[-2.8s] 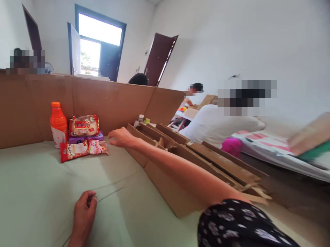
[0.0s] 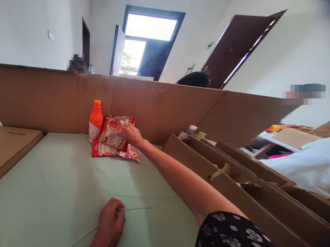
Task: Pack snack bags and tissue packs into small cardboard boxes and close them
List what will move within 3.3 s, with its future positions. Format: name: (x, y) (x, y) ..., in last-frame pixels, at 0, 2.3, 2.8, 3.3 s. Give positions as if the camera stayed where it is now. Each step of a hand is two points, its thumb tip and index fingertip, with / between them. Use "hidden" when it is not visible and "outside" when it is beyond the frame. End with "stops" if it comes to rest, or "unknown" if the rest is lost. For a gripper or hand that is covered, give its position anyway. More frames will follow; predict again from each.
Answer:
red snack bag with clear window: hidden (227, 140) (232, 135) (278, 113)

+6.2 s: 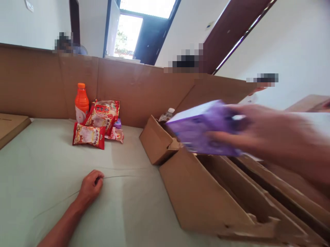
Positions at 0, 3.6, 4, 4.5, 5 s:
purple tissue pack: (205, 129) (116, 141) stops
beige and red squirrel nut pouch: hidden (239, 122) (156, 116) (94, 123) (86, 126)
right hand: (208, 130)/(213, 114) (261, 106)/(258, 110) (172, 98)/(171, 100) (104, 114)/(102, 115) (101, 119)/(99, 118)

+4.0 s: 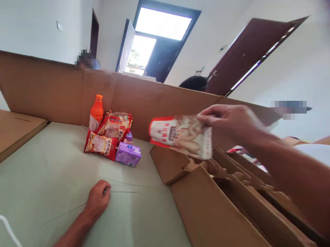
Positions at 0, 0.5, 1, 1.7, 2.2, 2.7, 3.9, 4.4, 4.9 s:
beige and red squirrel nut pouch: (180, 135) (110, 132) (102, 135) (107, 132) (107, 132) (107, 132) (107, 132) (102, 132) (121, 106)
small cardboard box: (217, 209) (217, 209) (217, 209) (242, 213) (177, 216) (122, 202) (104, 168) (108, 170) (102, 168)
left hand: (108, 191)/(112, 192) (108, 194)/(113, 194) (109, 192)/(113, 192) (113, 186)/(114, 186) (96, 192)/(91, 180) (72, 225)/(74, 197) (80, 187)/(75, 175) (80, 188)/(72, 175) (80, 187)/(72, 171)
right hand: (198, 118)/(197, 120) (120, 124)/(118, 125) (117, 129)/(115, 127) (206, 202)/(213, 188) (190, 237)/(178, 234) (161, 238)/(157, 218) (136, 167)/(133, 163) (111, 132)/(116, 135) (144, 98)/(146, 99)

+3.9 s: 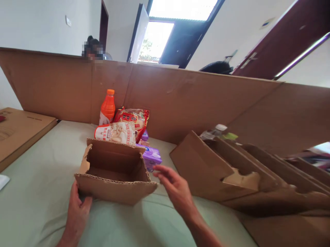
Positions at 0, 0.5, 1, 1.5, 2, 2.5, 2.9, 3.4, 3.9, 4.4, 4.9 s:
beige and red squirrel nut pouch: (116, 133) (112, 131) (141, 98) hidden outside outside outside outside outside outside (144, 223)
small cardboard box: (116, 173) (119, 174) (113, 173) (118, 179) (118, 179) (118, 179) (118, 179) (118, 179) (118, 179) (118, 179) (121, 182)
left hand: (89, 193)/(84, 179) (89, 194)/(81, 178) (89, 193)/(80, 174) (100, 215)/(83, 187) outside outside outside outside outside (109, 217)/(112, 208) (95, 184)/(101, 183)
right hand: (155, 174)/(151, 168) (123, 131)/(129, 135) (174, 85)/(176, 87) unknown

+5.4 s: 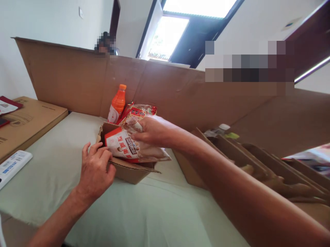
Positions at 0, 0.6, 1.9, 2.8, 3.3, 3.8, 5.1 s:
beige and red squirrel nut pouch: (134, 144) (116, 152) (118, 162) hidden hidden hidden hidden
small cardboard box: (126, 158) (123, 156) (125, 162) (120, 165) (121, 174) (117, 175) (61, 159)
left hand: (107, 162)/(113, 161) (100, 163)/(107, 165) (98, 167)/(100, 160) (101, 156)/(105, 142) (100, 189)/(103, 164) (101, 188)/(103, 164) (62, 169)/(61, 155)
right hand: (134, 136)/(138, 138) (132, 153)/(131, 154) (147, 158)/(137, 159) (136, 169)/(131, 152) (142, 167)/(133, 156) (141, 167)/(133, 157) (116, 154)/(113, 147)

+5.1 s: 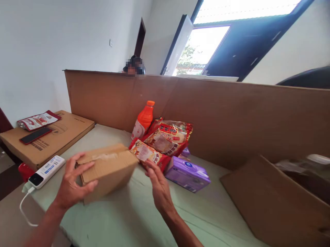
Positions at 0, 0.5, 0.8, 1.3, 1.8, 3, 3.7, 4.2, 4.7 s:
purple tissue pack: (187, 174) (187, 174) (187, 174) (187, 174) (187, 174) (187, 174) (186, 167) (271, 163) (202, 217)
small cardboard box: (106, 170) (84, 119) (87, 114) (92, 111) stops
small cardboard box: (273, 202) (273, 202) (273, 202) (273, 202) (273, 202) (203, 226) (193, 218) (194, 217) (192, 224)
left hand: (93, 177)/(93, 163) (79, 120)/(75, 115) (82, 114)/(78, 111) (97, 144)/(93, 133) (142, 198)/(142, 184) (159, 225)/(141, 163) (149, 219)/(138, 167) (152, 219)/(143, 168) (151, 221)/(142, 169)
right hand: (146, 171)/(142, 163) (126, 184)/(122, 183) (127, 186)/(123, 185) (126, 182)/(121, 182) (191, 174)/(189, 162) outside (188, 171)/(185, 151) (251, 168)/(255, 154) (214, 231)/(204, 206)

